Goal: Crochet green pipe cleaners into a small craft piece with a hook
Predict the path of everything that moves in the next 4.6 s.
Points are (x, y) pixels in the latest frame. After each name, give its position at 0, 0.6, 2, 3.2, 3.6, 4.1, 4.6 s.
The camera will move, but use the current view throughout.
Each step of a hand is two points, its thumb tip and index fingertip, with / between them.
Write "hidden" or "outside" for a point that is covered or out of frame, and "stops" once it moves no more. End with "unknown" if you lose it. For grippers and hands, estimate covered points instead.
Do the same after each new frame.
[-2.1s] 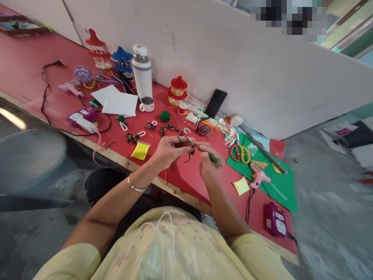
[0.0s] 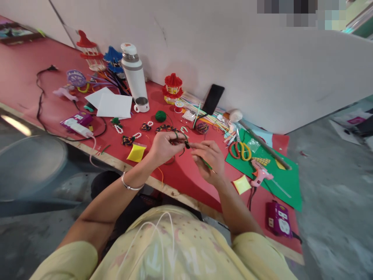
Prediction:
green-handled crochet hook: (204, 162) (203, 158) (215, 155) (215, 153) (205, 158) (212, 154) (210, 158)
left hand: (185, 146)/(187, 141) (188, 142)/(188, 138) (188, 143)/(189, 138) (190, 140)/(189, 137) (189, 141)/(188, 136) (191, 142)/(190, 137) (191, 139)/(188, 132)
right hand: (193, 157)/(188, 154) (194, 152)/(189, 148) (202, 148)/(197, 148) (204, 146)/(198, 147) (195, 153)/(190, 151) (204, 147)/(197, 147) (199, 151)/(195, 149)

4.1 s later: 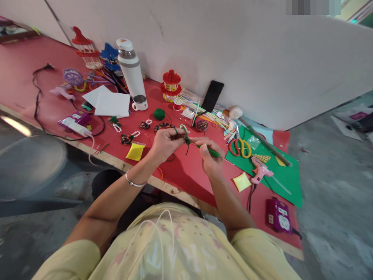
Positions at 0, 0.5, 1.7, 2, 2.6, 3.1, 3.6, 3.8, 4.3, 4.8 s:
green-handled crochet hook: (211, 152) (208, 155) (206, 157) (212, 161) (218, 158) (216, 153) (214, 153) (214, 152) (218, 160) (222, 165)
small green crochet piece: (187, 141) (190, 139) (188, 142) (187, 145) (188, 151) (188, 149) (188, 149) (189, 148) (185, 152) (187, 155)
left hand: (190, 139)/(188, 135) (190, 137)/(187, 129) (189, 141)/(186, 133) (187, 144)/(187, 137) (189, 149)/(189, 144) (193, 148)/(193, 139) (194, 148)/(194, 140) (194, 148)/(194, 139) (188, 151)/(194, 145) (186, 156)/(193, 154)
right hand: (202, 145)/(196, 145) (198, 149)/(193, 147) (193, 154)/(191, 150) (195, 158)/(191, 154) (205, 158)/(198, 157) (212, 150)/(206, 149) (209, 152)/(202, 148) (209, 150)/(202, 147) (204, 161)/(198, 158) (207, 169)/(200, 166)

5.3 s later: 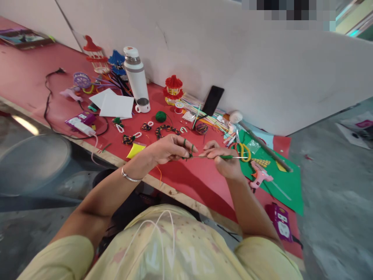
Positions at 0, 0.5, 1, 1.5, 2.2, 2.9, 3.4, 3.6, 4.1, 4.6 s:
green-handled crochet hook: (222, 157) (214, 154) (214, 158) (218, 158) (219, 159) (213, 164) (209, 168) (209, 169) (209, 167) (206, 167)
small green crochet piece: (188, 156) (192, 148) (194, 146) (193, 147) (192, 145) stops
left hand: (189, 158)/(195, 153) (197, 151)/(195, 140) (200, 152)/(197, 144) (199, 153)/(196, 142) (196, 148)/(194, 144) (199, 149)/(195, 142) (198, 145)/(195, 137) (195, 144)/(194, 132) (196, 144)/(192, 126) (197, 143)/(191, 124)
right hand: (212, 160)/(206, 157) (208, 150)/(205, 147) (206, 153)/(204, 149) (207, 156)/(203, 152) (211, 158)/(202, 158) (203, 160)/(196, 158) (197, 159)/(193, 155) (197, 160)/(193, 155) (197, 158)/(193, 153) (193, 158)/(189, 154)

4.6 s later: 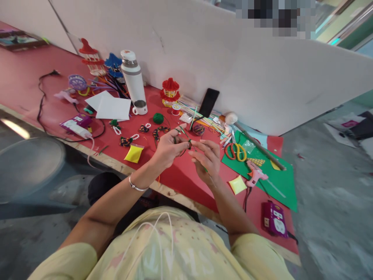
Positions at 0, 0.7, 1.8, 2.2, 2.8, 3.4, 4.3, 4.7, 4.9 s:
green-handled crochet hook: (203, 166) (201, 160) (211, 165) (211, 166) (213, 166) (217, 162) (212, 162) (215, 156) (214, 156)
small green crochet piece: (189, 144) (188, 145) (184, 151) (184, 150) (184, 147) (185, 150) (191, 152) (192, 150) (190, 148)
left hand: (195, 144)/(188, 125) (192, 142)/(187, 127) (190, 150)/(189, 134) (187, 149)/(187, 134) (183, 149)/(188, 138) (187, 149)/(190, 139) (194, 153)/(194, 138) (191, 152)/(192, 137) (192, 147)/(193, 135)
right hand: (191, 158)/(187, 154) (189, 152)/(186, 150) (196, 162)/(191, 158) (195, 162)/(191, 159) (197, 163)/(193, 159) (204, 159)/(199, 157) (198, 161)/(196, 152) (203, 154)/(200, 147) (204, 153)/(200, 147)

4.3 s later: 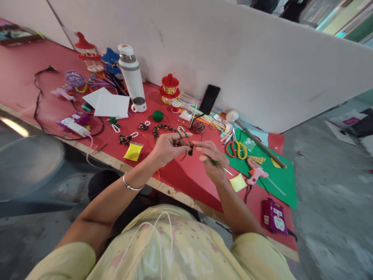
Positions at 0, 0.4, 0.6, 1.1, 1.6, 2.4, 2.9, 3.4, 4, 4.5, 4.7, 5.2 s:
green-handled crochet hook: (212, 160) (215, 155) (215, 154) (211, 154) (207, 159) (216, 145) (213, 149) (211, 150) (214, 144) (215, 140) stops
small green crochet piece: (191, 150) (191, 148) (189, 146) (191, 144) (189, 150) (193, 139) (194, 137) (194, 135) (199, 140) (196, 141) (196, 144) (196, 139)
left hand: (193, 151)/(193, 136) (191, 151)/(192, 135) (192, 146)/(192, 133) (195, 148)/(192, 135) (192, 154)/(195, 130) (188, 146)/(188, 125) (199, 141)/(190, 120) (193, 140)/(191, 139) (201, 143)/(197, 124) (197, 142)/(193, 127) (196, 144)/(193, 128) (198, 141)/(190, 124)
right hand: (198, 159)/(196, 150) (203, 152)/(200, 146) (204, 151)/(200, 145) (195, 151)/(196, 147) (191, 160)/(190, 154) (202, 140)/(197, 135) (198, 143)/(196, 138) (198, 143)/(197, 137) (213, 140)/(203, 138) (214, 136)/(204, 140) (216, 137)/(206, 143) (217, 134)/(203, 137)

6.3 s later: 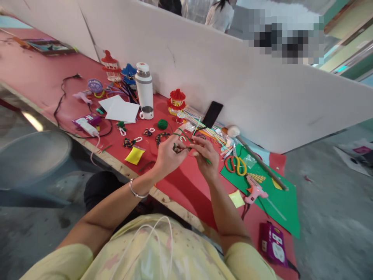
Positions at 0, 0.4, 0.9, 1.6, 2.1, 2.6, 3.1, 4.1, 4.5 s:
green-handled crochet hook: (205, 158) (212, 154) (212, 152) (207, 164) (206, 165) (211, 161) (211, 158) (209, 161) (203, 168)
small green crochet piece: (189, 145) (192, 150) (191, 155) (186, 146) (187, 149) (184, 151) (185, 150) (184, 148) (185, 144)
left hand: (192, 150)/(187, 128) (192, 152)/(194, 136) (190, 156)/(192, 139) (188, 147)/(186, 131) (186, 152)/(191, 137) (185, 152)/(187, 139) (184, 153)/(188, 138) (184, 150)/(186, 135) (185, 147)/(184, 132)
right hand: (192, 154)/(190, 147) (206, 153)/(200, 147) (211, 148)/(201, 152) (190, 160)/(188, 151) (190, 167)/(191, 156) (197, 160)/(191, 158) (198, 157)/(192, 156) (194, 159)/(189, 156) (186, 162)/(187, 152)

